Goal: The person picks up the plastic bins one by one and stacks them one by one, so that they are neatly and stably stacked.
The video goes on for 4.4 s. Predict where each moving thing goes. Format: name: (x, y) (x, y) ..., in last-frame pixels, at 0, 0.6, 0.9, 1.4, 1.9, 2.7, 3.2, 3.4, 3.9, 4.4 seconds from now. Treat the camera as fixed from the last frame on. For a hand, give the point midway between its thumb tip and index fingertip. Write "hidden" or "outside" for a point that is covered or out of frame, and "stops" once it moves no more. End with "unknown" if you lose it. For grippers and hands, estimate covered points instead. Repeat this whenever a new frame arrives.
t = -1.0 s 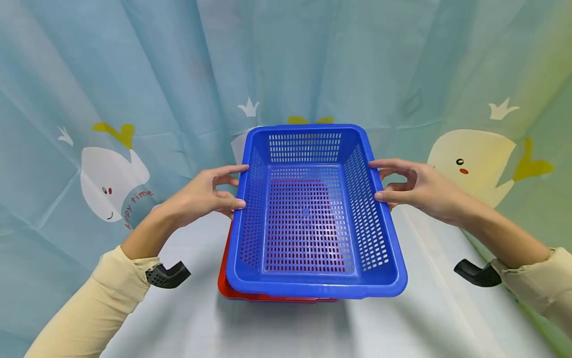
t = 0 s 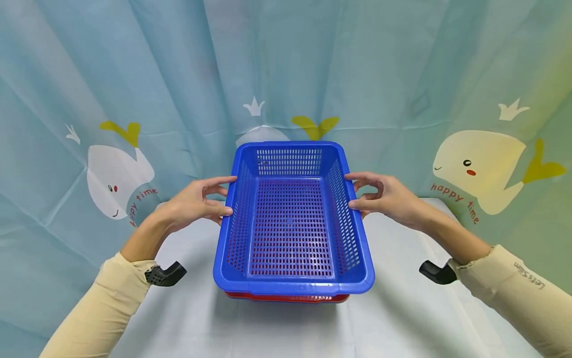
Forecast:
blue plastic basket: (291, 220) (289, 224) (289, 227) (288, 231) (288, 234) stops
left hand: (246, 196) (248, 202) (249, 205) (249, 210) (250, 214) (250, 214) (251, 214) (251, 214) (250, 214) (240, 215)
right hand: (358, 193) (352, 198) (351, 203) (347, 208) (346, 211) (346, 212) (346, 212) (346, 213) (349, 209) (358, 209)

